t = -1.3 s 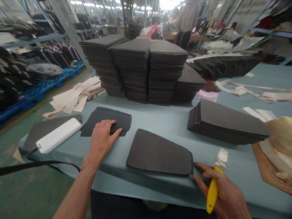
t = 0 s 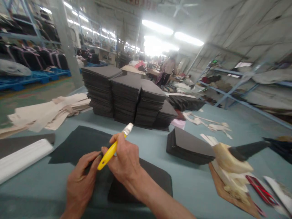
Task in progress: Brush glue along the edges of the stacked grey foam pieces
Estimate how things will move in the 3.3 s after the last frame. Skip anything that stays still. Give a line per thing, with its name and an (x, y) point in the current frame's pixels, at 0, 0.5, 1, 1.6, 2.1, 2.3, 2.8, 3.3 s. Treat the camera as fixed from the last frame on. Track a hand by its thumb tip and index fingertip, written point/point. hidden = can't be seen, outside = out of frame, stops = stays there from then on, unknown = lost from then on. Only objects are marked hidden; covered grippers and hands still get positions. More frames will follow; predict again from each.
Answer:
yellow-handled glue brush: (116, 146) (100, 138) (132, 143) (146, 142) (169, 157) (185, 172) (191, 184) (189, 185)
thin dark fabric panel: (94, 159) (89, 162) (100, 145) (116, 163) (135, 168) (147, 175) (150, 180) (148, 180)
right hand: (104, 149)/(111, 142) (96, 145)/(92, 131) (123, 148)/(122, 145) (136, 145)/(139, 143) (156, 158)/(161, 156) (170, 171)/(176, 170) (173, 182)/(181, 183) (173, 183)/(181, 185)

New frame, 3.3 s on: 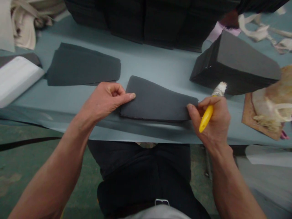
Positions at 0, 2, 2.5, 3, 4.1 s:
yellow-handled glue brush: (212, 107) (212, 108) (212, 108) (210, 109) (209, 114)

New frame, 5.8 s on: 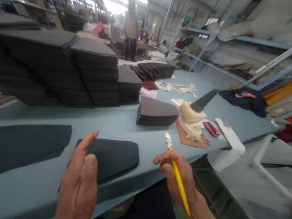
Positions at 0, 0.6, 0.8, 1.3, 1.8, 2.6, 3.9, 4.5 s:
yellow-handled glue brush: (175, 167) (202, 128) (202, 125) (203, 121) (204, 120) (228, 117) (161, 85) (161, 87)
left hand: (97, 151)/(98, 131) (150, 115)/(148, 109) (156, 110)/(155, 107) (158, 111)/(157, 109) (158, 112)/(157, 110) (159, 113)/(158, 110) (159, 115)/(158, 112) (160, 115)/(157, 108)
right hand: (164, 163)/(161, 160) (215, 122)/(195, 126) (216, 118)/(197, 123) (212, 116)/(198, 121) (204, 116)/(198, 119) (229, 110)/(220, 115) (157, 84)/(155, 88) (156, 86)/(155, 90)

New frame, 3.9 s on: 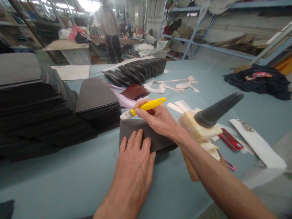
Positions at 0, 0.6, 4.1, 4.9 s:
yellow-handled glue brush: (142, 108) (144, 108) (170, 107) (191, 109)
left hand: (150, 151)/(150, 142) (152, 149)/(148, 134) (155, 155)/(147, 135) (155, 155)/(147, 134)
right hand: (134, 109)/(134, 113) (135, 110)/(138, 113) (166, 111)/(165, 114) (183, 112)/(181, 115)

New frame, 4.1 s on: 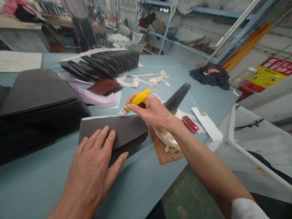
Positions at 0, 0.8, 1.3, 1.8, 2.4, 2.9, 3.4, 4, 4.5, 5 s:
yellow-handled glue brush: (134, 102) (154, 102) (153, 103) (151, 104) (130, 103) (137, 113) (147, 131) (97, 161) (128, 145) (153, 128)
left hand: (123, 152)/(115, 133) (123, 152)/(114, 132) (122, 153)/(114, 132) (122, 152)/(114, 132) (118, 144)/(115, 133) (118, 146)/(115, 133) (99, 128)/(109, 128) (96, 129)/(107, 132) (100, 127)/(110, 128) (101, 124)/(110, 128)
right hand: (129, 106)/(130, 109) (146, 106)/(146, 109) unknown

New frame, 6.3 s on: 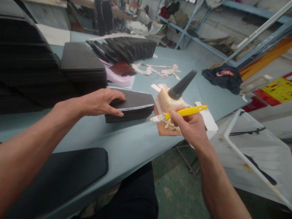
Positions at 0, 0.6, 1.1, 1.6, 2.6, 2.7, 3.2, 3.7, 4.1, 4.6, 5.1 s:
yellow-handled glue brush: (178, 114) (189, 128) (192, 138) (163, 152) hidden hidden (77, 186) (95, 169) (106, 162) stops
grey foam piece: (130, 100) (130, 96) (114, 93) (72, 144) (43, 179) (54, 177) (39, 152) (65, 158) (75, 155) (75, 160) (74, 158)
left hand: (124, 113)/(125, 103) (121, 104)/(124, 103) (84, 107)/(87, 106) outside unknown
right hand: (169, 111)/(169, 115) (182, 125)/(178, 124) (175, 131)/(175, 132) (114, 173)/(125, 192) unknown

